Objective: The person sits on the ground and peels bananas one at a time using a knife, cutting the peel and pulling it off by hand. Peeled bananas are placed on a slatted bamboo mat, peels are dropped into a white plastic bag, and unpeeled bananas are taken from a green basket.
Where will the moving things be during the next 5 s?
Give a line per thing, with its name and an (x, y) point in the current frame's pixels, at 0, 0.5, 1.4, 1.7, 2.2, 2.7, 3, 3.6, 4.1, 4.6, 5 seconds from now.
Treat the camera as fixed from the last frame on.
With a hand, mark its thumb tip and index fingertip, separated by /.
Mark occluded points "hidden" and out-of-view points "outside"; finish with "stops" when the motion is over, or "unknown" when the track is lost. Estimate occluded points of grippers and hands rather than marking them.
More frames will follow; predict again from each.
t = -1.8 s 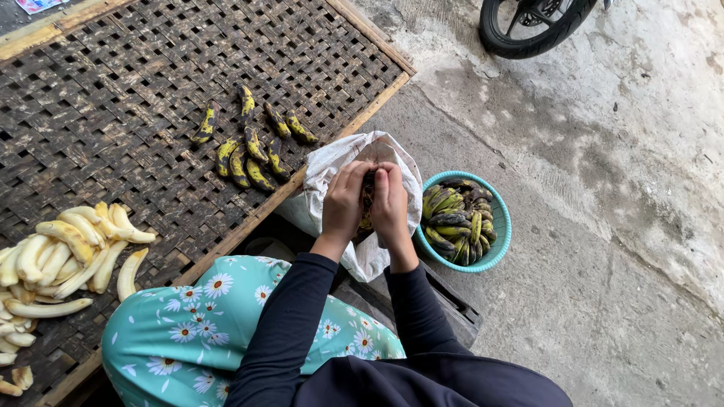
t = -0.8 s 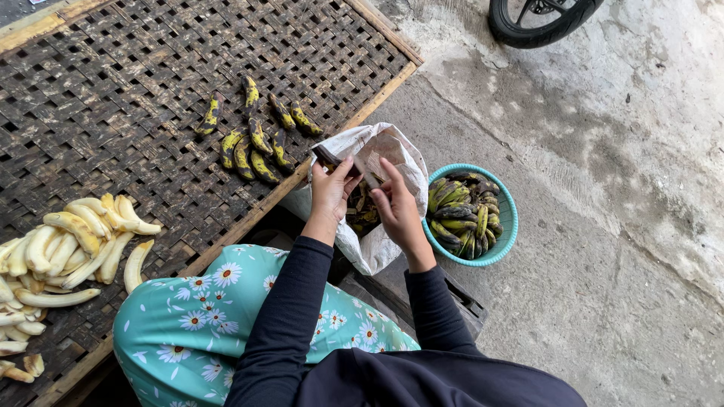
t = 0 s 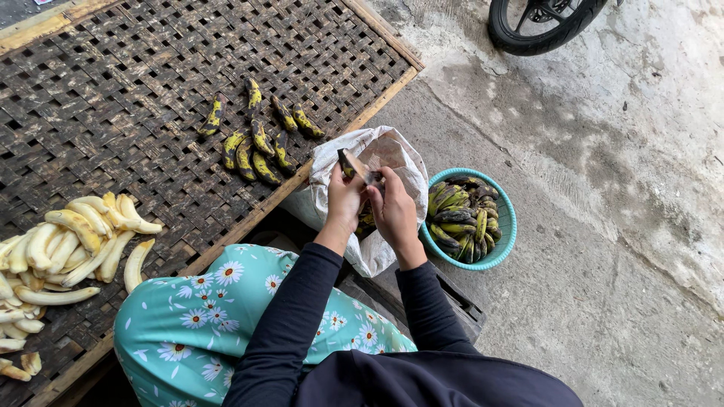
kitchen knife: (361, 168) (394, 158) (358, 184) (358, 184) (377, 169) (385, 168) (396, 148) (393, 137) (370, 156) (346, 176) (376, 154)
small ripe banana: (347, 166) (367, 177) (349, 161) (348, 160) (355, 160) (340, 144) (353, 148) (359, 155) (340, 158) (339, 156) (358, 164)
left hand: (367, 169)/(358, 161) (360, 169)/(375, 173) (360, 162)/(347, 146) (357, 161)/(345, 144) (363, 161)/(353, 141) (345, 148)/(325, 126) (355, 152)/(350, 135) (355, 156)/(359, 139) (339, 150)/(348, 147) (337, 152)/(344, 150) (353, 160)/(361, 150)
right hand: (370, 187)/(383, 168) (404, 149)/(395, 155) (362, 205)/(357, 170) (366, 204)/(358, 171) (384, 180)/(374, 155) (389, 172)/(376, 177) (375, 167)/(379, 151) (378, 161)/(377, 160) (379, 173)/(387, 147) (363, 196)/(357, 165) (390, 165)/(382, 143)

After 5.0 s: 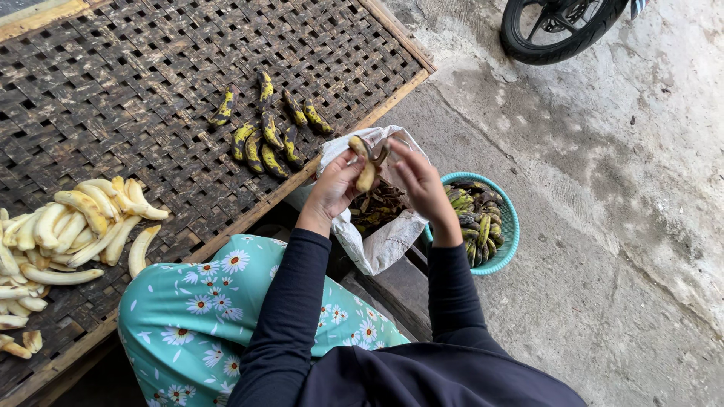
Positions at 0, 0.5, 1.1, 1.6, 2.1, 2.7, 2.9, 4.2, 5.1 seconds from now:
kitchen knife: (385, 153) (389, 137) (394, 119) (423, 144) (360, 167) hidden hidden (376, 147) (413, 138)
small ripe banana: (365, 163) (378, 173) (373, 150) (350, 151) (354, 162) (362, 165) (354, 164) (356, 157) (364, 162)
left hand: (361, 158)/(369, 149) (371, 166)/(385, 153) (375, 161)/(373, 148) (339, 143)/(347, 136) (343, 146)/(356, 146) (353, 151)/(366, 147) (341, 144)/(362, 140) (353, 149)/(361, 143) (360, 156)/(360, 138)
right hand: (398, 165)/(391, 143) (391, 176)/(387, 165) (383, 146)/(385, 143) (401, 161)/(401, 162) (372, 181)/(370, 145) (398, 153)/(391, 133) (400, 145)/(398, 132) (365, 162)/(369, 156) (396, 151)/(394, 154)

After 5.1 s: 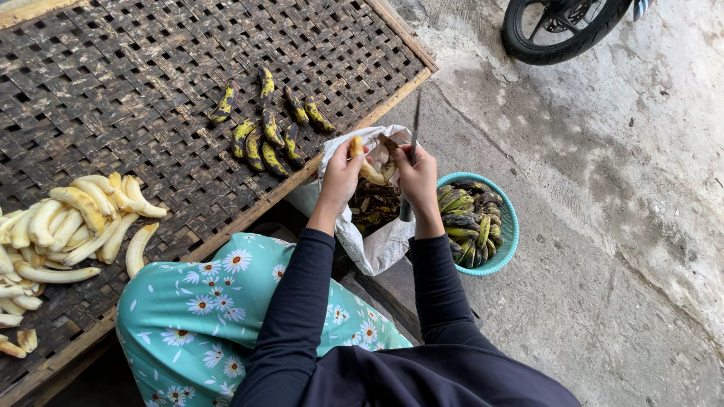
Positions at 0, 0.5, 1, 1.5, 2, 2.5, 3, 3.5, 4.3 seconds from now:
kitchen knife: (414, 138) (386, 174) (378, 194) (348, 198) (338, 194) (340, 163) (343, 129) (346, 93) (513, 250)
small ripe banana: (364, 162) (333, 167) (325, 165) (329, 167) (330, 166) (337, 169) (336, 166) (313, 137) hidden
left hand: (360, 155)/(361, 137) (310, 136)/(324, 135) (299, 138)/(309, 130) (301, 139)/(320, 131) (301, 136)/(317, 133) (315, 139)/(327, 138) (312, 135)/(330, 130) (300, 94)/(308, 90) (172, 129)/(161, 122)
right hand: (397, 150)/(395, 154) (390, 188)/(387, 166) (386, 195)/(373, 173) (354, 215)/(352, 182) (349, 210)/(344, 178) (350, 195)/(346, 167) (346, 178)/(349, 145) (372, 124)/(357, 76) (494, 243)/(500, 241)

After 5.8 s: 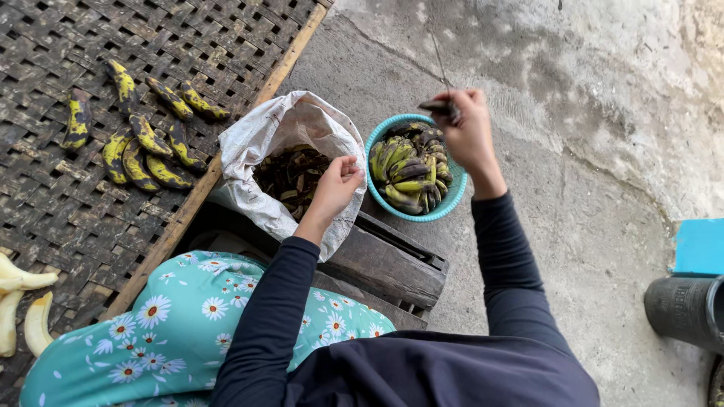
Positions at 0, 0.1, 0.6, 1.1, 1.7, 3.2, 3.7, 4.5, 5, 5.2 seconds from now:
kitchen knife: (445, 79) (417, 93) (364, 127) (374, 140) (384, 152) (372, 138) (386, 167) (398, 154) (424, 125) (428, 141)
small blackened banana: (438, 107) (407, 125) (339, 154) hidden hidden hidden hidden hidden hidden hidden
curved yellow-green banana: hidden hidden hidden hidden hidden (286, 133) (163, 77) stops
green banana with a dark end: hidden hidden hidden hidden hidden hidden hidden hidden (339, 125) (167, 97)
left hand: (360, 170)/(354, 158) (353, 163)/(349, 149) (330, 170)/(335, 151) (315, 178)/(301, 150) (325, 175)/(314, 153) (285, 130)/(277, 115) (280, 134)/(265, 116) (341, 169)/(335, 156) (336, 146)/(342, 143) (224, 120)/(191, 108)
right hand: (429, 115)/(432, 103) (403, 134)/(405, 123) (350, 147)/(351, 154) (387, 153)/(392, 151) (374, 166)/(390, 160) (366, 156)/(371, 139) (389, 191)/(400, 181) (407, 182)/(415, 181) (399, 150)/(402, 145) (393, 173)/(413, 170)

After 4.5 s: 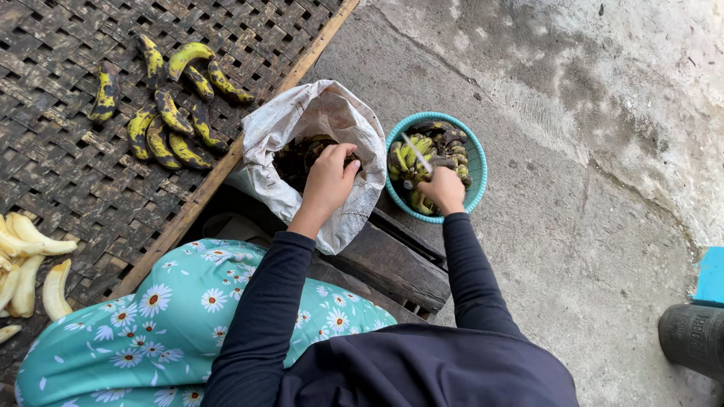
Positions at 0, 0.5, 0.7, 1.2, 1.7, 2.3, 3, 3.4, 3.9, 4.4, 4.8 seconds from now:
kitchen knife: (417, 154) (447, 126) (450, 143) (457, 176) (443, 166) (427, 154) outside outside outside (211, 10) (229, 44)
green banana with a dark end: hidden (361, 119) (193, 78) (81, 98) stops
dark-patched green banana: hidden hidden hidden (422, 197) (254, 96) (153, 78) hidden hidden hidden hidden hidden
bunch of green bananas: hidden hidden hidden (434, 172) (434, 172) (423, 181) (231, 100) (156, 68) (181, 49) (157, 50) (181, 70)
left hand: (358, 164)/(354, 150) (356, 141)/(362, 138) (247, 105)/(216, 90) (382, 178)/(372, 142) (274, 105)/(249, 96) (276, 112)/(265, 99) (131, 47)/(195, 23) (101, 64)/(136, 29) (124, 60)/(92, 85) (224, 84)/(126, 42) (200, 87)/(123, 33)
right hand: (423, 183)/(432, 182) (419, 150)/(423, 145) (411, 173)/(431, 171) (428, 196)/(440, 191) (428, 183)/(436, 174) (435, 169)/(443, 163) (271, 72)/(258, 52) (177, 42)/(183, 31) (192, 18)/(194, 14) (191, 36)/(183, 39) (211, 45)/(212, 46)

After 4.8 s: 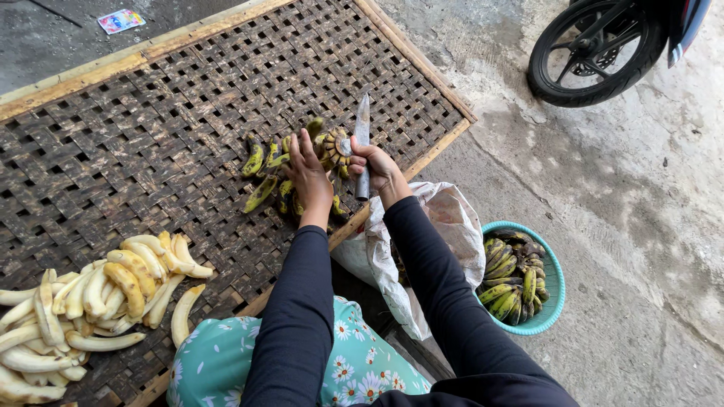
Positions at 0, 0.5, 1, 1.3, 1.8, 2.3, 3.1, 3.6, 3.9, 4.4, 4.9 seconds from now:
kitchen knife: (362, 136) (436, 125) (591, 242) (524, 273) (466, 221) (515, 231) (497, 222) (498, 214) (485, 231) (468, 253) (466, 236)
bunch of green bananas: (328, 149) (306, 170) (298, 170) stops
short green banana: hidden hidden hidden (525, 284) (419, 225) (310, 122) (345, 91) stops
curved black banana: hidden hidden hidden hidden hidden hidden hidden (467, 204) (400, 189) (308, 123) (315, 125)
left hand: (326, 162)/(296, 116) (337, 168)/(288, 130) (392, 199)/(390, 153) (396, 232)/(404, 192) (417, 212)/(407, 197) (291, 162)/(259, 134) (346, 185)/(337, 161) (379, 202)/(370, 187) (378, 178)/(374, 174) (343, 173)/(340, 168) (344, 177)/(342, 173)
right hand: (348, 134)/(348, 135) (409, 155)/(407, 151) (553, 249)/(560, 245) (508, 284)/(530, 290) (456, 237)/(450, 229) (499, 237)/(518, 231) (501, 243)/(506, 232) (463, 228)/(480, 222) (451, 213)/(461, 200) (464, 264)/(471, 257) (469, 246)/(476, 241)

